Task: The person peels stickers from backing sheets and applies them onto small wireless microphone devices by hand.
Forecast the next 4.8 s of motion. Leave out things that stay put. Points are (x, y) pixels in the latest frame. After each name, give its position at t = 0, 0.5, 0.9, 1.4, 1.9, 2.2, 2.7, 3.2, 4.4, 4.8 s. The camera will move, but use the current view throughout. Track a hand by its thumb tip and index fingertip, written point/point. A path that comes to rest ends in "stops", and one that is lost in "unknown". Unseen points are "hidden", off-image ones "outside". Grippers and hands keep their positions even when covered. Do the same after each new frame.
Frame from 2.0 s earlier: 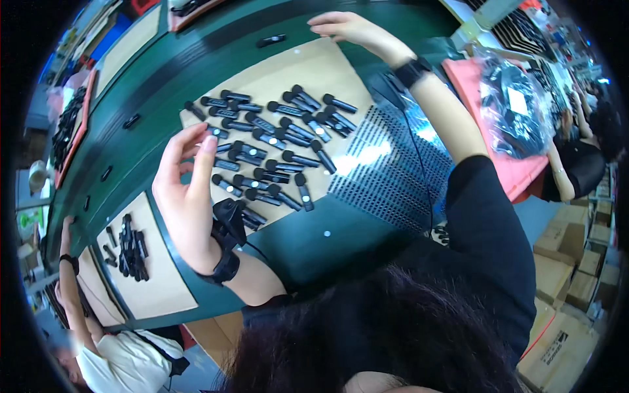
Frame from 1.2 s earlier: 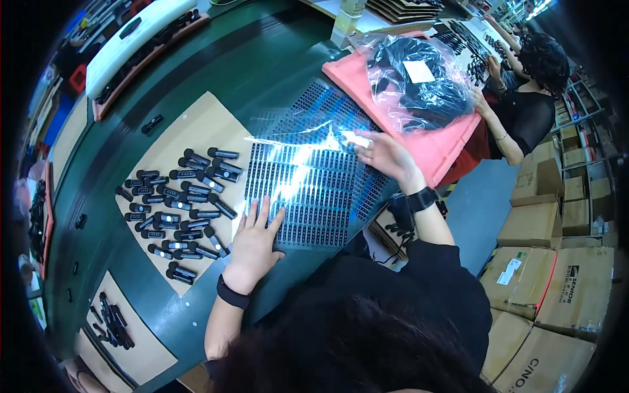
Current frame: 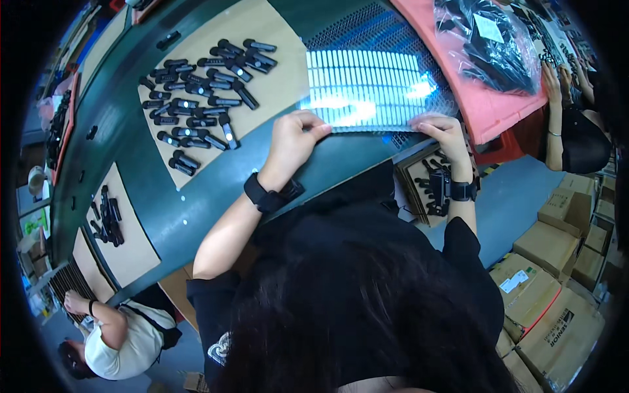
clear sheet of black stickers: (371, 90) (370, 98) (373, 102) (369, 106) (374, 106) (359, 98) (361, 96) (364, 100) (452, 80) (385, 114)
left hand: (327, 131)/(323, 129) (329, 133)/(322, 134) (331, 134)/(324, 136) (327, 132)/(316, 136) (328, 128)/(315, 134) (325, 128)/(316, 133) (382, 176)/(372, 116) (364, 184)/(358, 131) (262, 128)/(246, 87) (259, 118)/(256, 99)
right hand: (421, 130)/(415, 128) (417, 130)/(410, 125) (415, 131)/(410, 125) (417, 127)/(415, 121) (437, 120)/(449, 106) (381, 156)/(378, 124) (382, 146)/(388, 110) (403, 137)/(418, 104) (527, 91)/(522, 72) (429, 41)/(431, 28)

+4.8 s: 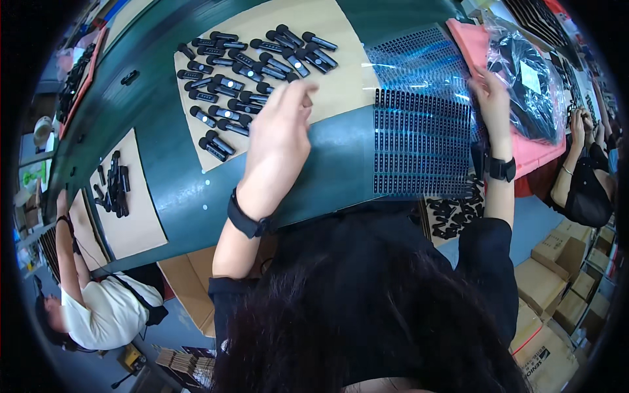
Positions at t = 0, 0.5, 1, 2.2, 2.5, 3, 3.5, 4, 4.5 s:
clear sheet of black stickers: (421, 138) (412, 139) (409, 142) (328, 119) stops
small black wireless microphone: (319, 41) (319, 41) (319, 41) (308, 27) (313, 31) (316, 32) (319, 35) (283, 40) outside
left hand: (315, 118)/(317, 99) (382, 90)/(387, 84) (386, 90)/(387, 88) (244, 26)/(229, 2) (258, 20)/outside (271, 25)/(261, 5) (281, 23)/(273, 7) (253, 29)/(229, 3) (203, 41)/(198, 36)
right hand: (480, 80)/(484, 68) (406, 77)/(409, 63) (401, 80)/(412, 69) (308, 31)/(289, 7) (308, 38)/(287, 9) (299, 38)/(281, 9) (307, 36)/(289, 15) (279, 29)/(271, 26) outside

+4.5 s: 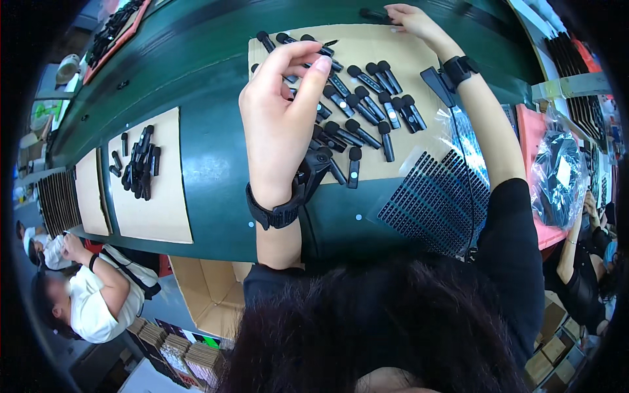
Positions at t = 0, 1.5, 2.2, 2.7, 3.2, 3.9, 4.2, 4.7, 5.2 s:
small black wireless microphone: (376, 16) hidden hidden hidden hidden hidden (159, 72) stops
small black wireless microphone: (365, 79) (395, 90) (396, 100) (401, 104) (398, 100) (364, 29) (377, 22) (240, 41) (240, 41)
left hand: (329, 64)/(320, 51) (360, 87)/(357, 85) (381, 95)/(371, 105) (380, 98)/(370, 108) (376, 84)/(370, 90) (331, 68)/(324, 55) (317, 69)/(311, 57) (344, 80)/(339, 69) (346, 98)/(332, 61)
right hand: (388, 11)/(384, 16) (395, 102)/(389, 70) (401, 113)/(404, 79) (401, 114)/(405, 79) (402, 105)/(398, 76) (388, 27)/(375, 25) (394, 18)/(393, 17) (390, 79)/(395, 68) (395, 87)/(392, 66)

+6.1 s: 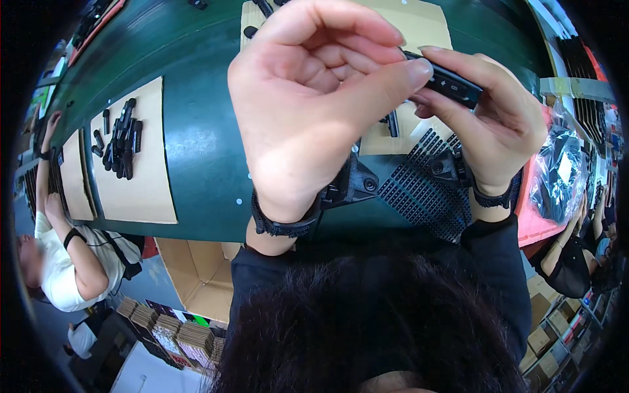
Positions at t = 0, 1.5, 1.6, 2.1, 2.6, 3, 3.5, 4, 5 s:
small black wireless microphone: (437, 79) (354, 23) outside outside stops
small black wireless microphone: (386, 50) (386, 50) (386, 50) (386, 50) (385, 43) (411, 37) (433, 73) (436, 78) (378, 21)
left hand: (393, 73)/(372, 30) (367, 31)/(361, 23) (353, 28)/(339, 11) (311, 20)/(296, 5) (331, 24)/outside (348, 51)/(326, 8) (379, 68)/(350, 28) (402, 78)/(373, 48) (372, 35)/(362, 26)
right hand: (429, 90)/(431, 48) (405, 11)/(388, 1) outside (398, 4)/outside (378, 50)/(388, 37) (409, 50)/(410, 23) (420, 88)/(419, 47) (424, 85)/(425, 45) (406, 11)/(386, 8)

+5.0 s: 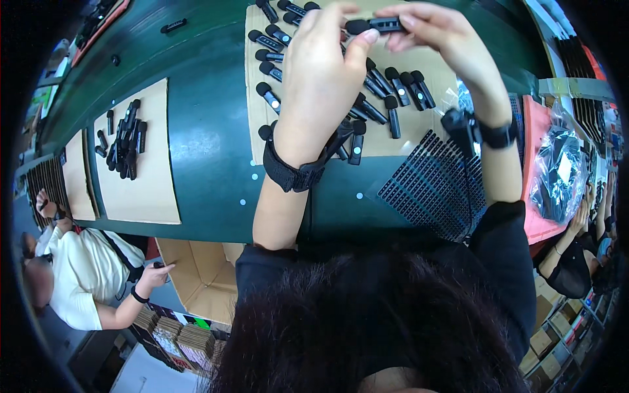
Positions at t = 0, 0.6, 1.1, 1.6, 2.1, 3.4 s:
small black wireless microphone: (377, 26) (380, 0) outside hidden hidden hidden
small black wireless microphone: (424, 88) (424, 88) (424, 88) (424, 88) (420, 84) (437, 73)
left hand: (372, 40)/(362, 31) (441, 119)/(441, 107) (459, 139)/(458, 135) (472, 166)/(473, 166) (435, 117)/(441, 108) (406, 103)/(384, 14)
right hand: (404, 16)/(385, 13) outside (465, 120)/(477, 117) (467, 119)/(477, 116) (421, 95)/(422, 81) (448, 87)/(445, 65)

